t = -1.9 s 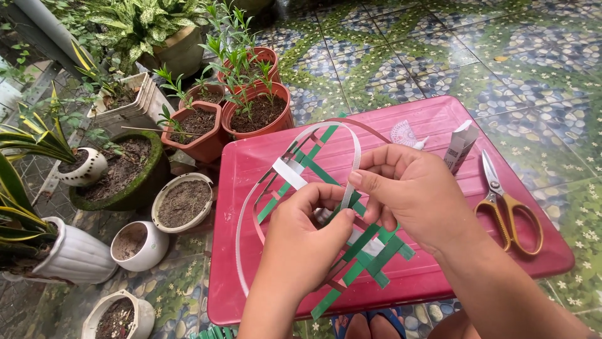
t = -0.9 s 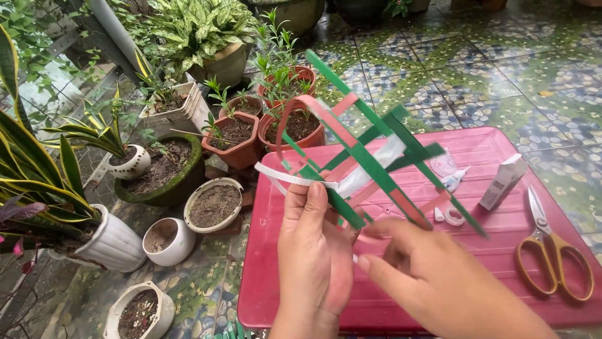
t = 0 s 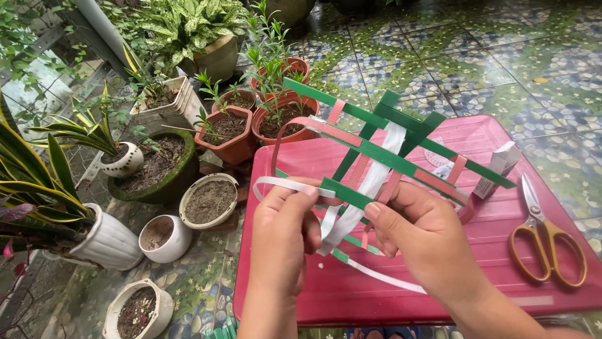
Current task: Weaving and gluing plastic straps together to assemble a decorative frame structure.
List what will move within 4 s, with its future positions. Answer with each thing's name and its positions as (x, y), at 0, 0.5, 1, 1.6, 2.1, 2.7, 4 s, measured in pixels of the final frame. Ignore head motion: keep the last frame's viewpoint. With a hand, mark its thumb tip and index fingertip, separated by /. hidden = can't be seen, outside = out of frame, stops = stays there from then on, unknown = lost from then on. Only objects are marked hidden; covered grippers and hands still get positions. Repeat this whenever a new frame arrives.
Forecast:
left hand: (313, 191)/(324, 196) (323, 195)/(330, 200) (354, 206)/(340, 207) (321, 187)/(333, 201) (330, 193)/(342, 206) (332, 195)/(336, 207) (334, 197)/(334, 208)
right hand: (369, 209)/(360, 211) (369, 211)/(364, 216) (363, 205)/(366, 222) (372, 201)/(378, 220) (372, 205)/(372, 217) stops

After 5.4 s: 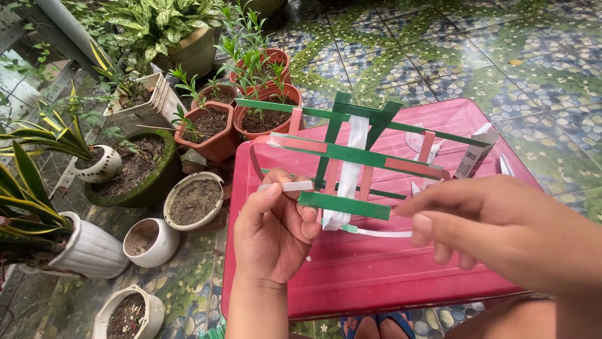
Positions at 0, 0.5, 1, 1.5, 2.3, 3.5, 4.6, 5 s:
woven green, pink and white strap frame: (350, 168) (343, 156) (352, 157) (355, 178) (354, 183) (345, 187) (324, 188) (323, 188)
left hand: (279, 189)/(289, 187) (277, 189)/(284, 188) (285, 206)/(297, 209) (277, 206)/(289, 208) (284, 205)/(299, 210) (279, 199)/(291, 205) (250, 192)/(264, 181) (250, 192)/(264, 183)
right hand: (420, 220)/(398, 227) (368, 186)/(368, 210) (374, 177)/(375, 204) (423, 178)/(400, 209) (385, 173)/(385, 205) (395, 171)/(384, 187) (478, 125)/(462, 128) (477, 120)/(469, 124)

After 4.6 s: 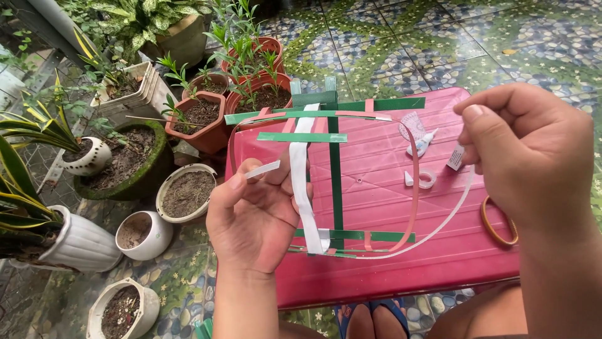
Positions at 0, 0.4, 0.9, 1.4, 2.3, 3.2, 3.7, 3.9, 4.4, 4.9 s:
woven green, pink and white strap frame: (320, 174) (318, 175) (312, 173) (308, 171) (302, 169) (299, 175) (289, 168) (288, 170) (337, 183) (338, 174)
small white glue bottle: (420, 146) (420, 146) (420, 146) (420, 146) (420, 146) (415, 130) (442, 63) (485, 45) (415, 115) (398, 118)
left hand: (244, 178)/(258, 167) (243, 178)/(258, 169) (250, 167)/(258, 163) (244, 166)/(252, 162) (235, 169)/(247, 160) (248, 178)/(258, 172) (215, 180)/(235, 170) (214, 182)/(234, 181) (275, 204)/(291, 204) (320, 201)/(328, 202)
right hand: (476, 109)/(459, 112) (474, 105)/(466, 109) (461, 109)/(453, 113) (445, 124)/(442, 127) (430, 140)/(430, 146) (417, 137)/(429, 141) (433, 79)/(437, 78) (479, 68)/(479, 67) (428, 142)/(418, 134) (420, 145)/(411, 139)

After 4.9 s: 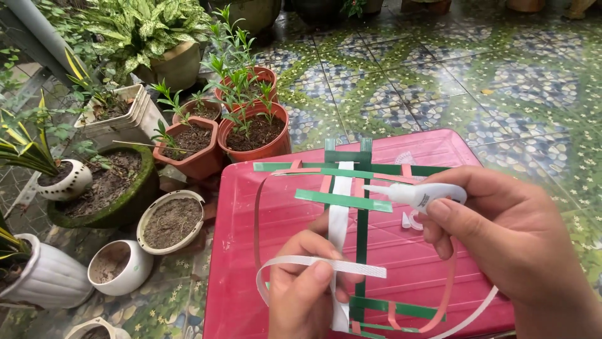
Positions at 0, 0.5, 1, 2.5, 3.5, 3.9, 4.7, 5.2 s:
woven green, pink and white strap frame: (348, 231) (367, 232) (370, 242) (376, 253) (382, 255) stops
small white glue bottle: (425, 195) (423, 188) (422, 200) (434, 217) (448, 225) (437, 220) (420, 219) (416, 222)
left hand: (330, 261)/(337, 259) (358, 272)/(363, 266) (359, 282)/(366, 274) (345, 291)/(348, 278) (351, 292)/(355, 281) stops
right hand: (432, 205)/(421, 196) (434, 193)/(412, 188) (434, 204)/(418, 187) (445, 218)/(431, 205) (448, 227)/(428, 221) (439, 218)/(424, 212) (413, 216)/(406, 207) (410, 214)/(404, 208)

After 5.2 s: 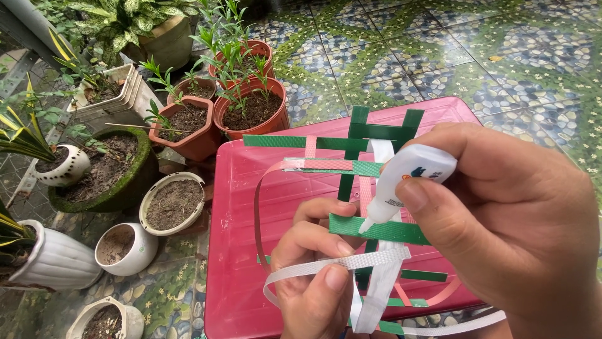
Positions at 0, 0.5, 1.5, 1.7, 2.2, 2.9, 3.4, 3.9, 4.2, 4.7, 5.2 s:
small white glue bottle: (410, 179) (410, 179) (412, 176) (412, 174) (413, 176) (415, 172) (416, 177) (421, 176) (424, 176) (428, 171) (423, 181)
left hand: (342, 268)/(346, 253) (342, 268)/(346, 253) (343, 267)/(347, 254) (344, 268)/(348, 253) (344, 266)/(349, 254) (343, 267)/(348, 255) (338, 269)/(345, 253) (333, 266)/(339, 251) (330, 265)/(335, 251) stops
right hand: (407, 178)/(401, 173) (409, 178)/(403, 173) (408, 175)/(404, 173) (410, 174)/(405, 172) (410, 173)/(405, 171) (409, 170)/(405, 168) (412, 176)/(409, 175) (414, 176)/(410, 176) (417, 178)/(413, 178) (418, 172)/(416, 175) (418, 179)/(417, 184)

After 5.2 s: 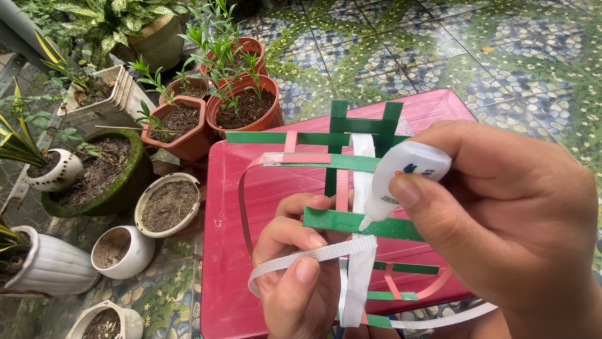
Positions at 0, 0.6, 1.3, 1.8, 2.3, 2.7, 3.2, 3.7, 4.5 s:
woven green, pink and white strap frame: (356, 222) (356, 222) (354, 220) (351, 221) (298, 210) (279, 205) (278, 203) (281, 204) (283, 202)
small white glue bottle: (404, 175) (417, 160) (399, 181) (467, 148) (533, 93) (461, 117) (436, 135) (411, 136) (399, 157)
left hand: (311, 262)/(317, 248) (311, 263)/(317, 248) (313, 268)/(320, 251) (304, 266)/(314, 250) (239, 247)/(247, 230) (221, 240)/(228, 224) (222, 241)/(227, 225) (224, 241)/(233, 225) (227, 240)/(233, 224)
right hand: (400, 173)/(400, 178) (413, 163)/(405, 153) (397, 180)/(392, 172) (481, 147)/(468, 132) (539, 112)/(531, 91) (466, 130)/(461, 122) (430, 144)/(433, 132) (405, 149)/(415, 147) (396, 168)/(410, 164)

